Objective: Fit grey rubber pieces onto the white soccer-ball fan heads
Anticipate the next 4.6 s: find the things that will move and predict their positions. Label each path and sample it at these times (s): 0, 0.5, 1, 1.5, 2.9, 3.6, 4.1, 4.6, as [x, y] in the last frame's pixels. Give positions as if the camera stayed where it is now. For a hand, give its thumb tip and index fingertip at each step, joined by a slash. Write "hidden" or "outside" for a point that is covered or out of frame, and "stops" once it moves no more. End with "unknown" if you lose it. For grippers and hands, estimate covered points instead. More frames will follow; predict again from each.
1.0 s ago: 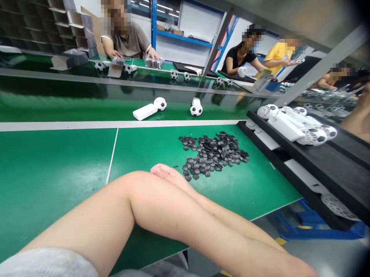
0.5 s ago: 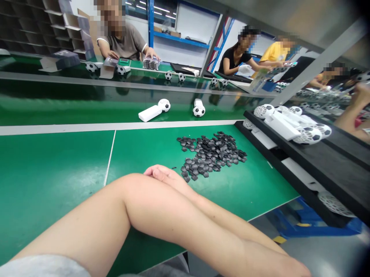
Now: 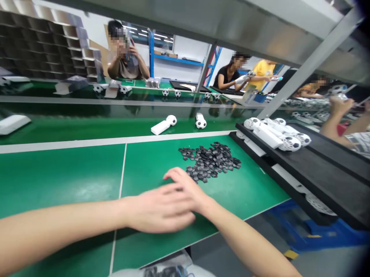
white soccer-ball handheld fan: [10, 125] [10, 125] [10, 125] [30, 125] [111, 187] [143, 173] [149, 167] [151, 166]
dark grey rubber piece: hidden hidden hidden [185, 173] [163, 172] [169, 162] [158, 171] [157, 170]
left hand: [164, 212]/[175, 210] [77, 194]/[76, 181] [76, 195]/[73, 183] [30, 123]/[18, 116] [133, 205]/[134, 181] [160, 180]/[160, 159] [160, 176]/[162, 151] [162, 176]/[163, 153]
right hand: [168, 190]/[165, 181] [183, 174]/[182, 171] [184, 179]/[187, 175] [188, 176]/[186, 175] [164, 172]/[163, 173] [170, 164]/[170, 163] [160, 172]/[159, 172] [158, 172]/[162, 161]

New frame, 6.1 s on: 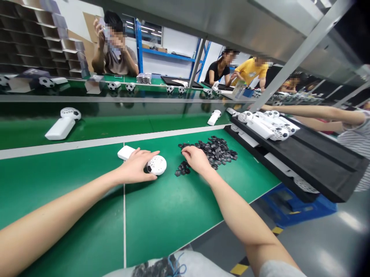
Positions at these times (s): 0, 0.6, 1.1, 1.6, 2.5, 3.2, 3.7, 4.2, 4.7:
white soccer-ball handheld fan: [146, 161] [146, 159] [147, 159] [147, 160] [154, 157] [155, 159] [155, 161] [156, 171] [154, 170]
dark grey rubber piece: [183, 152] [161, 167] [160, 168] [154, 172] [151, 171] [148, 171] [135, 164] hidden hidden
dark grey rubber piece: hidden hidden hidden [187, 159] [162, 171] [158, 173] [143, 171] [138, 175] [140, 176]
dark grey rubber piece: hidden hidden hidden hidden hidden hidden [188, 158] [166, 166] [151, 178]
left hand: [155, 174]/[160, 152] [162, 174]/[159, 153] [162, 173]/[160, 156] [160, 176]/[158, 157] [163, 178]/[165, 161] [158, 177]/[164, 164] [148, 175]/[153, 159] [148, 183]/[156, 165] [152, 184]/[155, 167]
right hand: [183, 153]/[180, 154] [161, 169]/[164, 167] [161, 167]/[162, 158] [188, 162]/[187, 160] [165, 170]/[162, 171] [169, 163]/[172, 161] [191, 158]/[187, 157] [168, 168]/[166, 168] [152, 181]/[155, 179]

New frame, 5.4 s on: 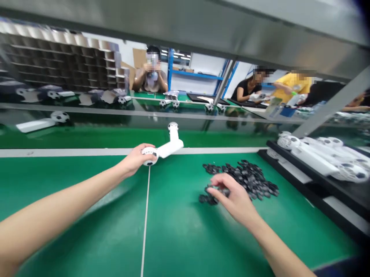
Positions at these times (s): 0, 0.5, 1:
white soccer-ball handheld fan: [161, 152] [139, 133] [146, 133]
left hand: [156, 157]/[155, 148] [141, 142]/[136, 135] [142, 150]/[139, 149]

